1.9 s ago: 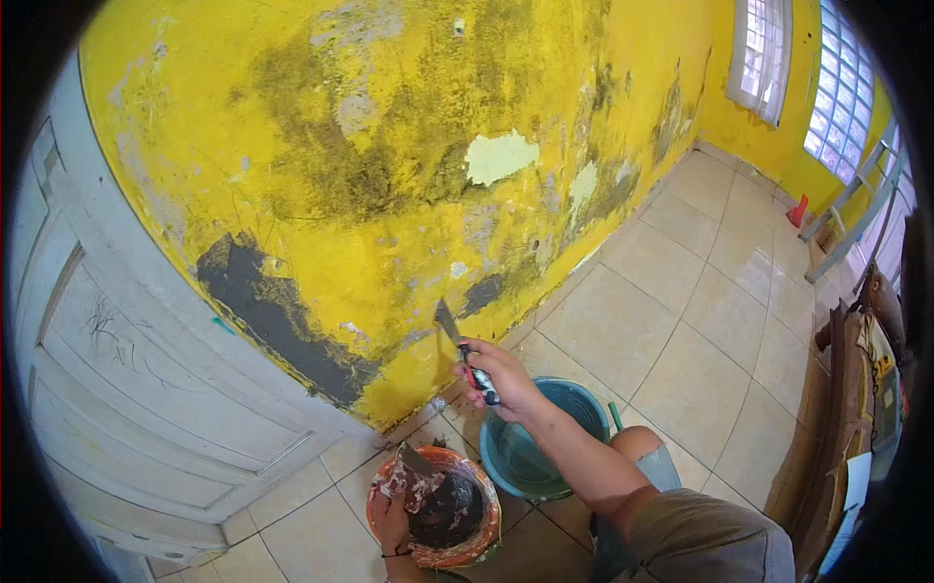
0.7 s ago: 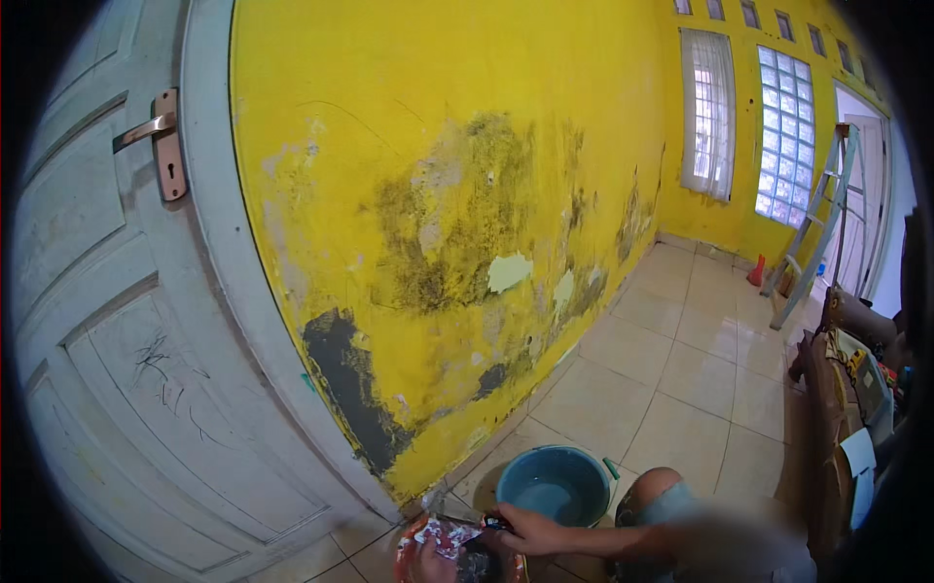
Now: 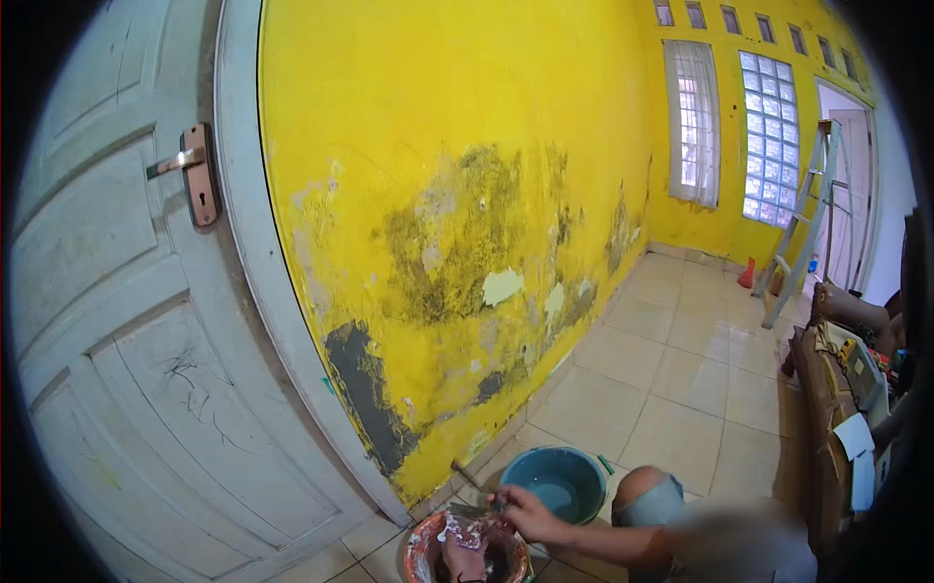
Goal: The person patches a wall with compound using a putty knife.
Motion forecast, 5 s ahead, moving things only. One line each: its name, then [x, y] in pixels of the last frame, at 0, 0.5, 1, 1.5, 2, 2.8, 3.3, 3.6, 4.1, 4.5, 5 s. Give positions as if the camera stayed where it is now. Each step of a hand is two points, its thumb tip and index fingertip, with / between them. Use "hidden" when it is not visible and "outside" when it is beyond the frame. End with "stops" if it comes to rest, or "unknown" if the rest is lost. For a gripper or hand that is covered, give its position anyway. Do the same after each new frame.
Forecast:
putty knife with red and black handle: [486, 493] [483, 246] [508, 238] [499, 226] [506, 267] [541, 415] [522, 495] [520, 523] [520, 478] [514, 507] [513, 523]
wide dark red scraper with white stains: [466, 528] [463, 515] [478, 493] [499, 508] [514, 496] [498, 471] [517, 515] [504, 512] [488, 511] [488, 507] [486, 514]
left hand: [450, 529]/[455, 519] [459, 503]/[463, 494] [466, 511]/[466, 501] [497, 531]/[489, 519] [510, 519]/[500, 509] [484, 492]/[485, 477] [508, 526]/[505, 513] [504, 541]/[500, 529] [479, 528]/[478, 516] [483, 525]/[481, 511] [487, 528]/[476, 524]
right hand: [503, 512]/[492, 492] [486, 271]/[494, 237] [507, 264]/[512, 234] [508, 257]/[503, 229] [523, 296]/[510, 267] [568, 419]/[544, 415] [547, 493]/[530, 483] [552, 517]/[533, 506] [546, 477]/[529, 471] [528, 503]/[519, 498] [532, 523]/[522, 510]

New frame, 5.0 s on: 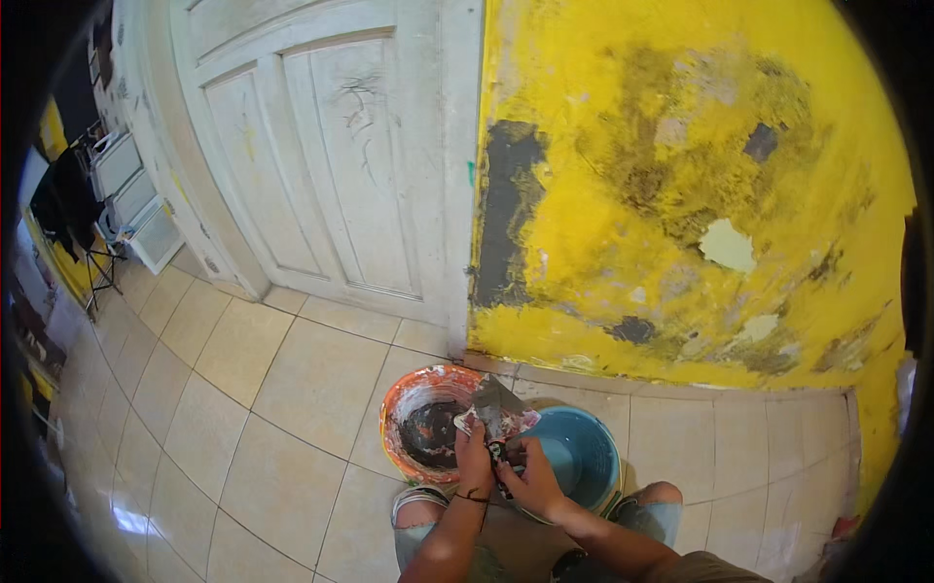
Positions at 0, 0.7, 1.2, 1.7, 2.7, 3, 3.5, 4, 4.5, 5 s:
putty knife with red and black handle: [496, 445] [464, 435] [476, 430] [489, 428] [482, 422] [478, 426] [479, 427] [483, 425] [487, 427] [504, 431]
wide dark red scraper with white stains: [496, 414] [470, 406] [486, 410] [499, 407] [496, 404] [493, 404] [494, 404] [498, 403] [502, 407] [517, 406]
blue plastic bucket: [566, 461] [557, 463] [613, 453] [639, 450] stops
left hand: [480, 423]/[481, 411] [447, 415]/[451, 406] [464, 413]/[463, 405] [470, 408]/[478, 407] [465, 406]/[477, 404] [461, 406]/[474, 408] [463, 407]/[475, 409] [467, 405]/[479, 403] [477, 410]/[484, 409] [491, 413]/[495, 409]
right hand: [505, 463]/[516, 446] [605, 442]/[605, 431] [656, 430]/[652, 421] [627, 455]/[631, 443] [637, 425]/[630, 429] [671, 374]/[667, 378] [613, 460]/[608, 459] [692, 346]/[688, 344] [611, 462]/[605, 464] [637, 378]/[635, 383]

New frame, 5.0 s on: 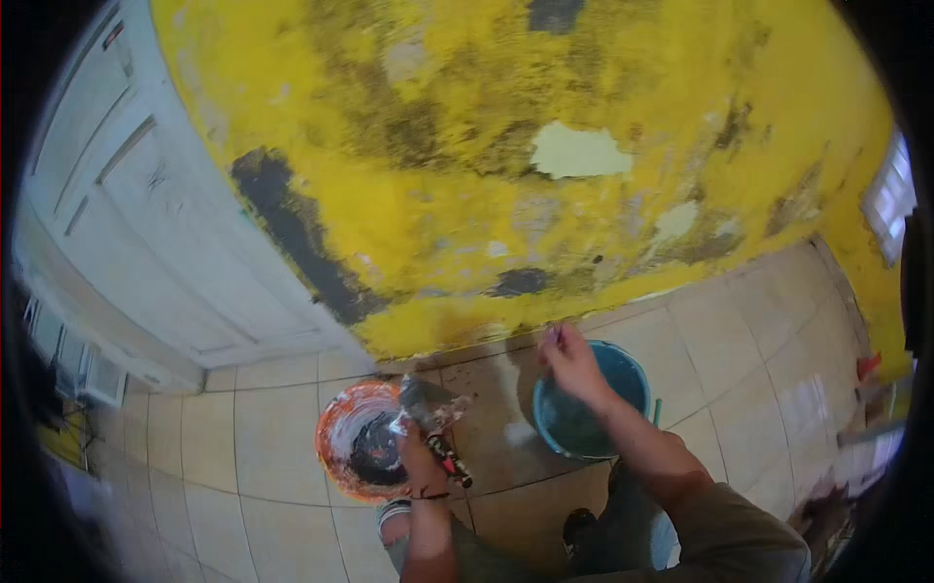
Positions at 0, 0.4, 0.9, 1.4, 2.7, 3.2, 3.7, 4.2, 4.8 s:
putty knife with red and black handle: [433, 436] [437, 446] [422, 441] [434, 455] [430, 459] [444, 452] [466, 440] [486, 444] [474, 454]
wide dark red scraper with white stains: [436, 407] [417, 417] [344, 412] [394, 402] [405, 399] [407, 401] [402, 439] [393, 439] [413, 425]
orange bucket of compound: [376, 440] [376, 440] [399, 437] [439, 450] [445, 449] [445, 452] [438, 449] stops
left hand: [411, 424]/[416, 417] [404, 433]/[406, 425] [325, 416]/[332, 419] [376, 395]/[383, 390] [385, 389]/[392, 385] [386, 392]/[393, 385] [374, 434]/[382, 425] [369, 437]/[376, 424] [394, 440]/[399, 429]
right hand: [542, 338]/[545, 342] [448, 459]/[453, 443] [432, 444]/[425, 433] [429, 450]/[426, 447] [441, 461]/[431, 449] [460, 477]/[459, 477] [488, 449]/[453, 432] [509, 455]/[483, 442] [485, 450]/[469, 449]

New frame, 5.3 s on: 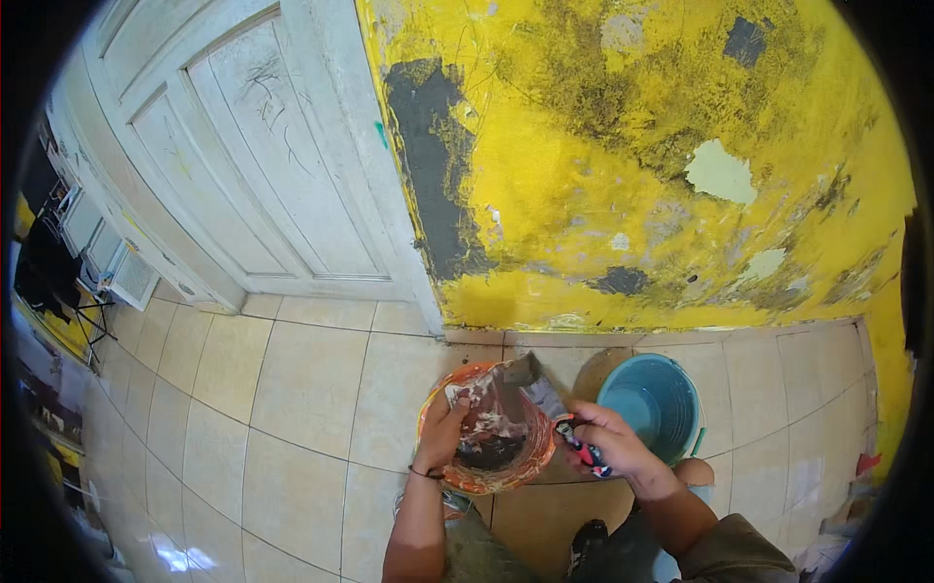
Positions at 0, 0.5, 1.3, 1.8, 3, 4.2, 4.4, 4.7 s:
putty knife with red and black handle: [562, 420] [575, 432] [543, 425] [604, 408] [687, 314] [697, 317] [668, 345] [564, 422]
wide dark red scraper with white stains: [489, 402] [481, 400] [501, 393] [476, 394] [485, 390] [493, 389] [498, 390] [509, 399]
left hand: [466, 400]/[470, 381] [452, 393]/[458, 379] [489, 394]/[488, 386] [452, 384]/[466, 374] [455, 382]/[473, 371] [462, 382]/[477, 367] [467, 382]/[483, 371] [486, 388]/[499, 378]
right hand: [574, 433]/[555, 423] [590, 455]/[574, 432] [554, 436]/[540, 421] [619, 415]/[601, 404] [690, 311]/[686, 307] [701, 322]/[697, 311] [672, 366]/[663, 345] [581, 439]/[566, 409]

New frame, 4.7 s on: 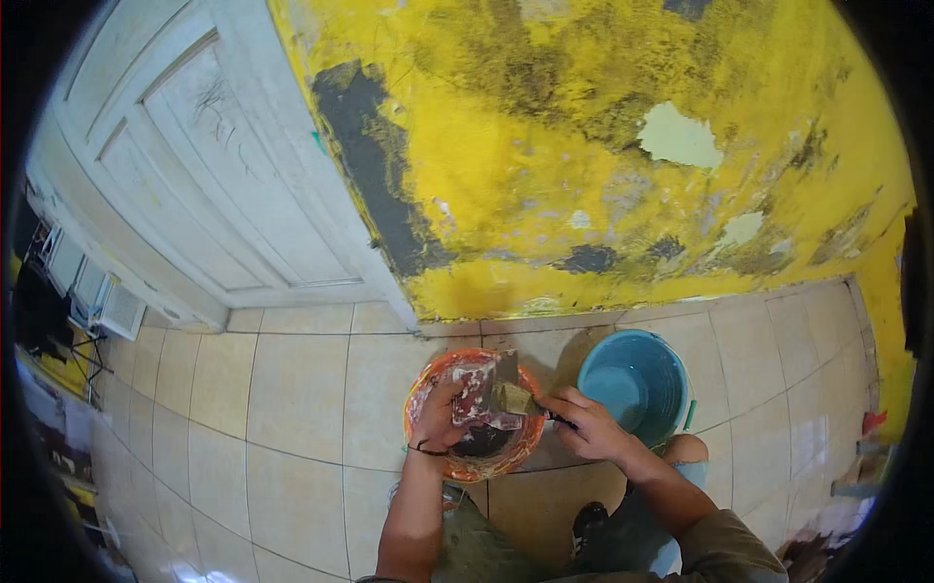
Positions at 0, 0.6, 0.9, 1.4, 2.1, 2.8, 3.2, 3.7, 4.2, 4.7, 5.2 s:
putty knife with red and black handle: [543, 410] [559, 442] [546, 426] [564, 411] [553, 420] [558, 424] [563, 449] [648, 306] [629, 305] [627, 301] [649, 293]
wide dark red scraper with white stains: [486, 391] [465, 368] [492, 383] [493, 392] [490, 393] [490, 395] [489, 382] [477, 382] stops
left hand: [461, 382]/[474, 370] [433, 375]/[443, 358] [468, 395]/[477, 375] [477, 393]/[488, 382] [460, 386]/[473, 378] [461, 384]/[471, 374] [457, 378]/[467, 369] [448, 378]/[464, 363] [445, 378]/[461, 361] [444, 375]/[461, 365] [450, 379]/[464, 361]
right hand: [563, 426]/[543, 397] [579, 455]/[563, 438] [568, 431]/[550, 420] [587, 417]/[565, 406] [574, 445]/[551, 414] [581, 442]/[555, 417] [589, 457]/[562, 454] [632, 310]/[645, 299] [624, 315]/[630, 300] [631, 317]/[634, 296] [651, 304]/[652, 289]

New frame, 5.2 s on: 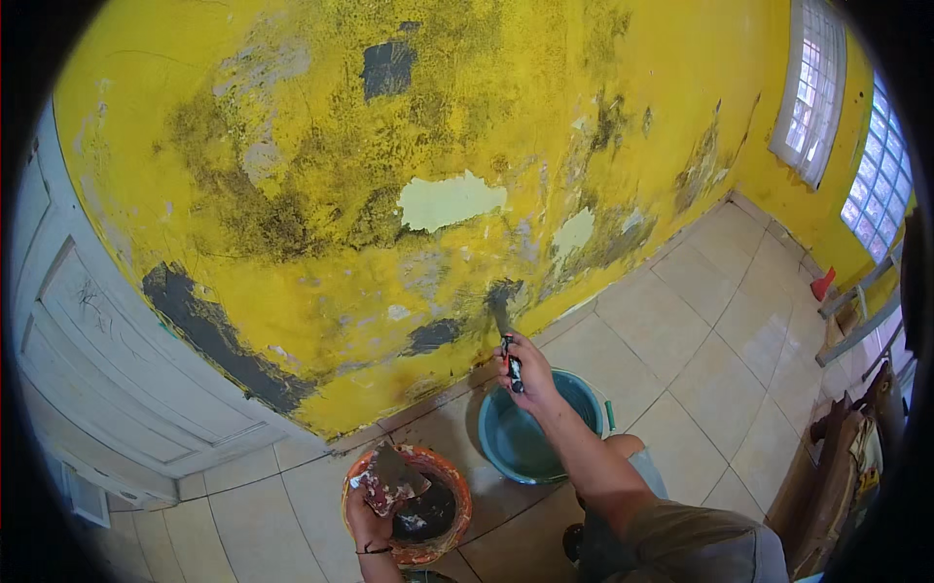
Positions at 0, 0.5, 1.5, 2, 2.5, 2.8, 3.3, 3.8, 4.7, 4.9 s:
putty knife with red and black handle: [506, 338] [474, 329] [519, 321] [488, 350] [458, 473] [481, 479] [462, 493] [459, 481] [481, 331] [507, 348]
wide dark red scraper with white stains: [390, 478] [392, 478] [392, 478] [392, 479] [408, 478] [390, 486] [382, 467] [407, 467] [403, 472] [402, 475]
left hand: [366, 485]/[371, 465] [364, 485]/[371, 466] [366, 483]/[372, 463] [369, 485]/[375, 464] [380, 479]/[390, 467] [363, 484]/[367, 466] [371, 487]/[367, 470] [406, 486]/[404, 467] [379, 487]/[386, 481] [382, 486]/[390, 482]
right hand: [511, 347]/[509, 332] [461, 335]/[479, 319] [516, 332]/[516, 315] [492, 357]/[485, 343] [484, 478]/[449, 464] [514, 480]/[478, 472] [481, 492]/[460, 489] [479, 476]/[455, 477] [459, 348]/[476, 324] [503, 357]/[502, 339]

